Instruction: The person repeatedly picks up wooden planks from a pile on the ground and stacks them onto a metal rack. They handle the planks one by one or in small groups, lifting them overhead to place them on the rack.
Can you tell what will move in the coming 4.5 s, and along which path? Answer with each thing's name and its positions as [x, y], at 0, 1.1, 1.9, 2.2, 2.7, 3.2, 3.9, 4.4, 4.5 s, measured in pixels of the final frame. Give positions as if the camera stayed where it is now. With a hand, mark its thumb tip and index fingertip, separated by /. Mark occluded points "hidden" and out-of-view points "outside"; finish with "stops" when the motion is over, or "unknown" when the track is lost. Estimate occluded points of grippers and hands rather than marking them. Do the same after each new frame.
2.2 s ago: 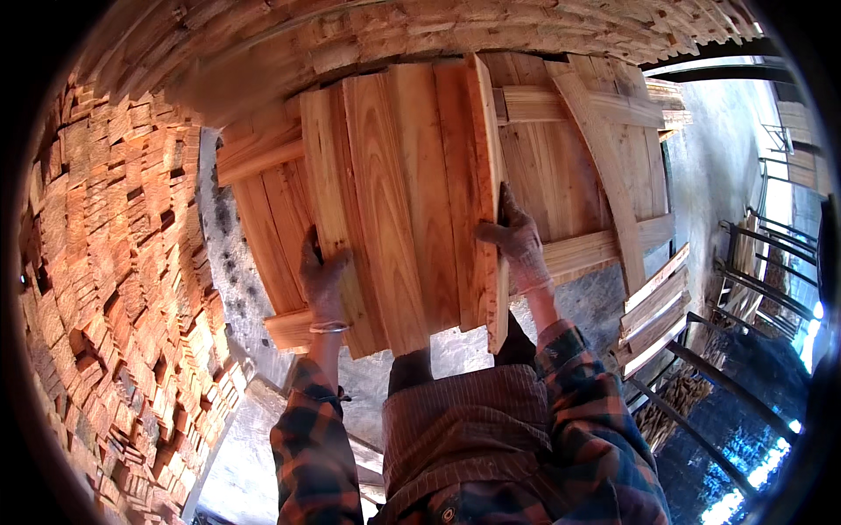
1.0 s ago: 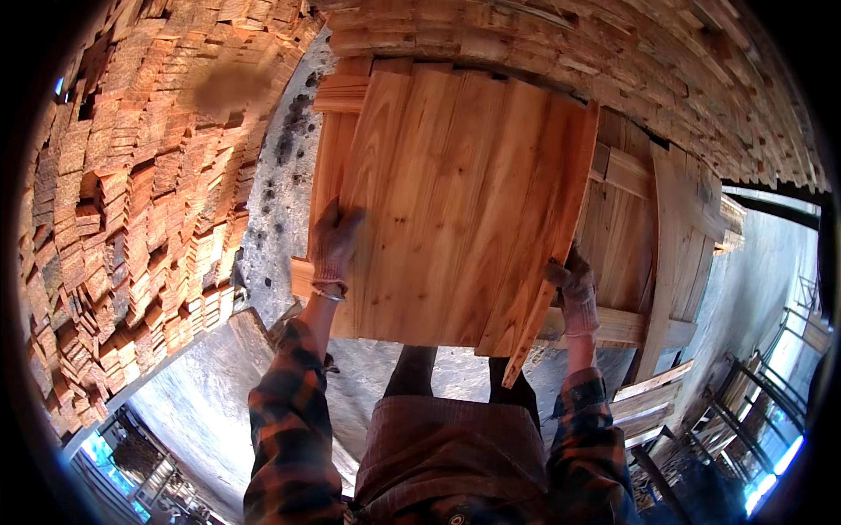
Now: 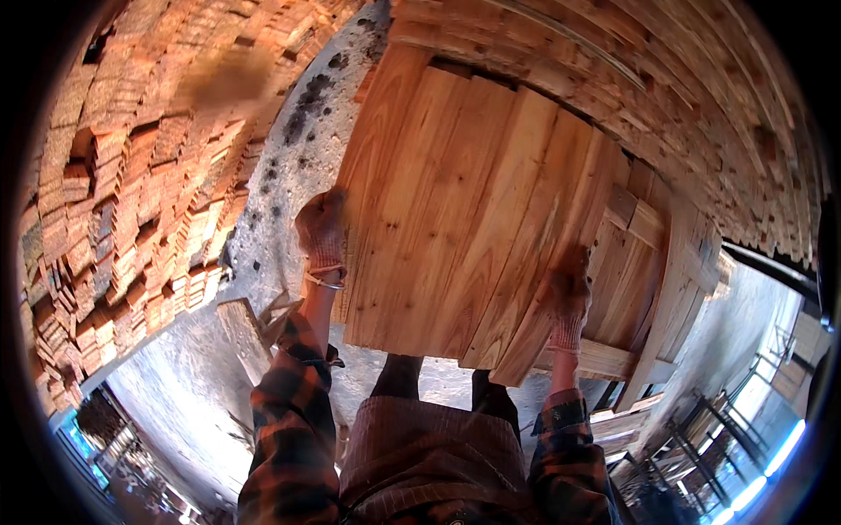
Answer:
bark-edged wooden plank: [568, 256] [562, 295] [599, 275] stops
set of reddish wooden planks: [447, 217] [412, 229] [546, 246] stops
smooth tan wooden plank: [670, 302] [670, 302] [670, 302] [652, 297] [418, 245] hidden hidden hidden hidden
large bundle of knotty planks: hidden hidden [713, 288] [713, 288] [713, 288] [713, 288] [702, 278] [697, 301] [692, 298]
left hand: [347, 187]/[347, 198] [384, 316]/[364, 322] [444, 341]/[413, 324] [449, 338]/[414, 311] [403, 307]/[384, 278] [698, 325]/[685, 288] [707, 248]/[706, 240] [694, 298]/[685, 297] [691, 289]/[682, 293]
right hand: [559, 275]/[581, 257] [592, 253]/[613, 244] [597, 287]/[631, 261] [633, 334]/[659, 307] [585, 351]/[607, 305] [685, 351]/[688, 343] [695, 281]/[684, 278] [684, 329]/[675, 325] [678, 326]/[670, 322]

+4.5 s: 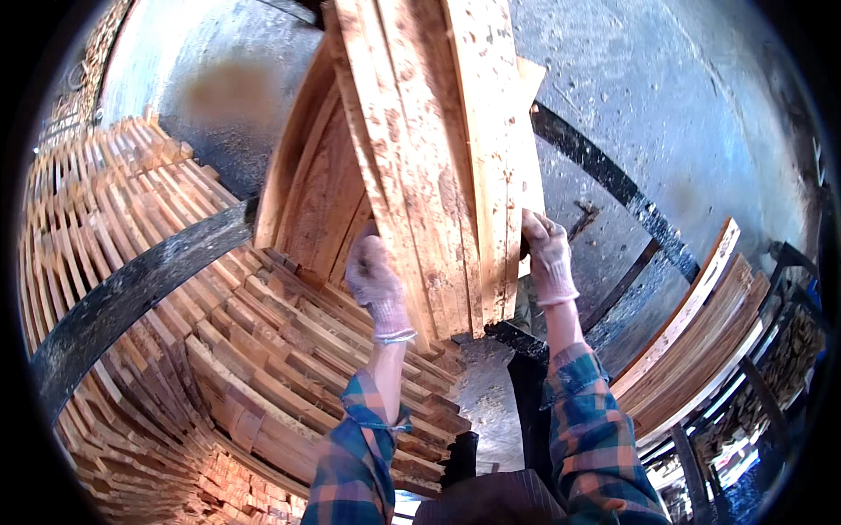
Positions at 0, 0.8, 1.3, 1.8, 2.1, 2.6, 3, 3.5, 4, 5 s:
large bundle of knotty planks: [440, 164] [475, 298] [358, 518] [289, 466] [292, 459] [293, 466] [289, 471] [296, 456] [291, 473] [294, 472]
rough-edged brown plank: hidden hidden hidden [316, 454] [325, 443] [324, 450] [319, 451] [337, 435] [315, 453] [331, 433]
left hand: [362, 245]/[382, 257] [439, 337]/[423, 276] outside/[337, 474] [297, 459]/[271, 469] [313, 456]/[278, 458] [308, 461]/[286, 464] [344, 472]/[297, 462] [349, 474]/[316, 454] [306, 467]/[290, 469] [348, 462]/[300, 452]
right hand: [521, 214]/[509, 219] [573, 337]/[553, 331] [454, 521]/[449, 491] [331, 479]/[320, 438] [331, 469]/[324, 416] [336, 480]/[324, 429] [332, 481]/[322, 431] [341, 470]/[345, 418] [313, 473]/[319, 444] [339, 453]/[324, 410]

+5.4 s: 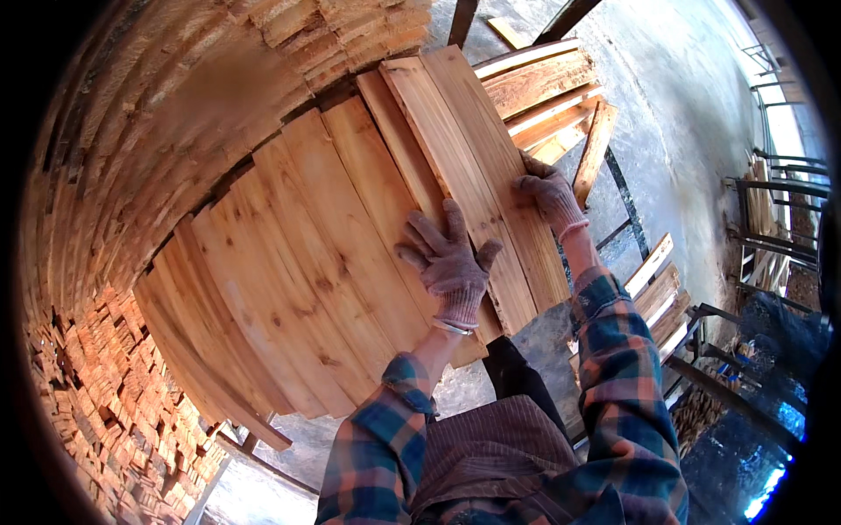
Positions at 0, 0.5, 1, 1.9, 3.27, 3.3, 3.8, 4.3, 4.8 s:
smooth tan wooden plank: [197, 374] [197, 374] [197, 374] [207, 377] [224, 441] [219, 435] [220, 423] [236, 411] hidden
large bundle of knotty planks: [368, 243] [362, 239] [364, 244] [355, 216] stops
rough-edged brown plank: [502, 171] [496, 175] [478, 177] [462, 372] [181, 295] [178, 286] [174, 280] stops
left hand: [486, 239]/[444, 204] [475, 244]/[450, 210] [374, 264]/[331, 246] [214, 368]/[191, 371] [242, 433]/[246, 415] [238, 427]/[242, 409] [258, 407]/[258, 399] [249, 394]/[229, 385] [530, 174]/[480, 137]
right hand: [518, 178]/[515, 153] [496, 194]/[499, 167] [477, 208]/[498, 163] [455, 372]/[461, 360] [209, 314]/[184, 293] [198, 302]/[177, 284] [271, 421]/[245, 403] [282, 399]/[256, 378] [581, 258]/[600, 243]

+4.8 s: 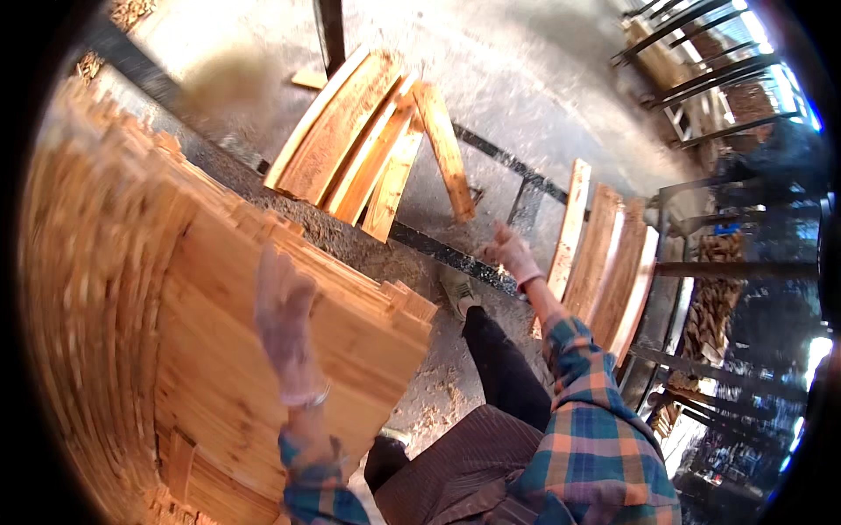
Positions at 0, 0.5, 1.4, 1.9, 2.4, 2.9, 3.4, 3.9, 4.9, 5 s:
small bundle of orange planks: [384, 157] [376, 164] [402, 168] [502, 248] [235, 514] [230, 505] [233, 511] [231, 512] [226, 511] [234, 509]
left hand: [304, 280]/[268, 256] [310, 199]/[314, 206] [371, 184]/[372, 186] [452, 303]/[452, 299] outside/[277, 518] [241, 520]/[228, 524] [256, 520]/[236, 518] [236, 524]/[233, 523] [231, 522]/[231, 520] [229, 521]/[230, 519]
right hand: [482, 255]/[496, 225] [451, 175]/[455, 172] [431, 173]/[426, 177] [528, 291]/[504, 277] outside/[278, 506] [255, 480]/[234, 461] [254, 472]/[238, 452] [253, 500]/[239, 488] [240, 490]/[234, 474] [241, 478]/[235, 461]

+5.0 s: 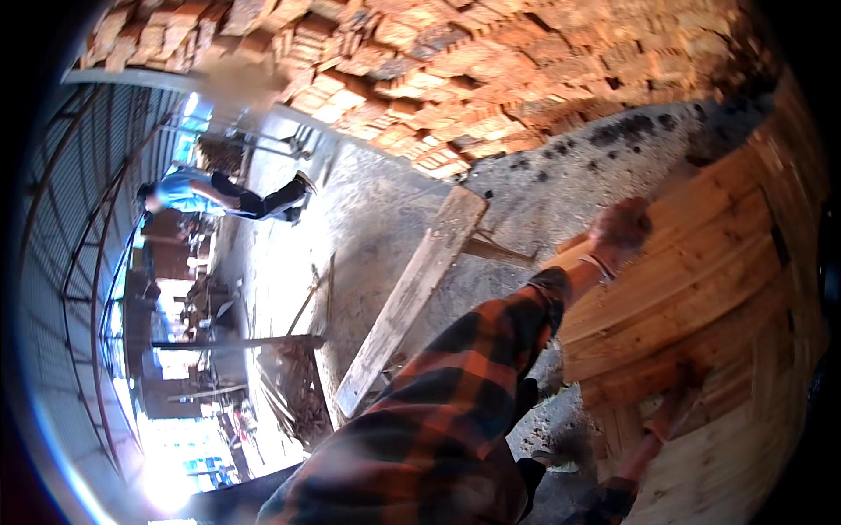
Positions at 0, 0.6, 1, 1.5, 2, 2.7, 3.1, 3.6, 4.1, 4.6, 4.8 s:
small bundle of orange planks: [670, 289] [679, 304] [686, 305] stops
left hand: [647, 218]/[645, 216] [617, 233]/[613, 223] [633, 469]/[646, 444] outside outside outside outside outside outside outside outside
right hand: [689, 367]/[699, 356] [680, 372]/[697, 362] outside outside outside outside outside outside outside outside outside

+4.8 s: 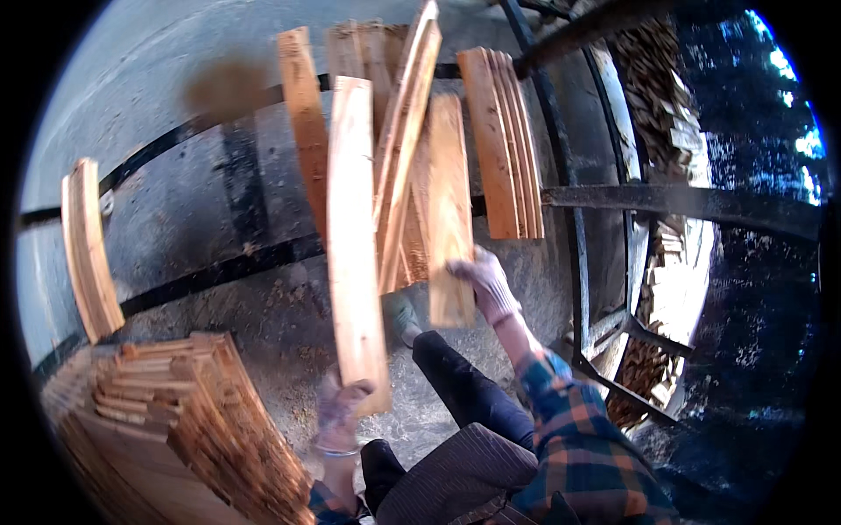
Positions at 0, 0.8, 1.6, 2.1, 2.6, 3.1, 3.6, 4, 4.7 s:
long pale wooden plank: [352, 243] outside outside outside [160, 500] [152, 498] hidden hidden hidden
orange-brown wooden plank: [449, 210] [192, 444] [213, 462] [220, 465] [220, 465] [220, 465] hidden hidden hidden
bundle of short reddish planks: [503, 142] [503, 142] [503, 142] [503, 142] [503, 142] [503, 142] [503, 142] [517, 147] [488, 188]
left hand: [356, 383]/[351, 364] outside outside outside outside outside [258, 517]/[221, 493] [502, 209]/[451, 189] [514, 224]/[478, 193]
right hand: [451, 264]/[449, 255] [219, 494]/[192, 470] [211, 483]/[206, 489] outside [153, 471]/[149, 479] [142, 473]/[136, 465] [425, 385]/[423, 341] [528, 172]/[548, 161] [523, 196]/[512, 192]

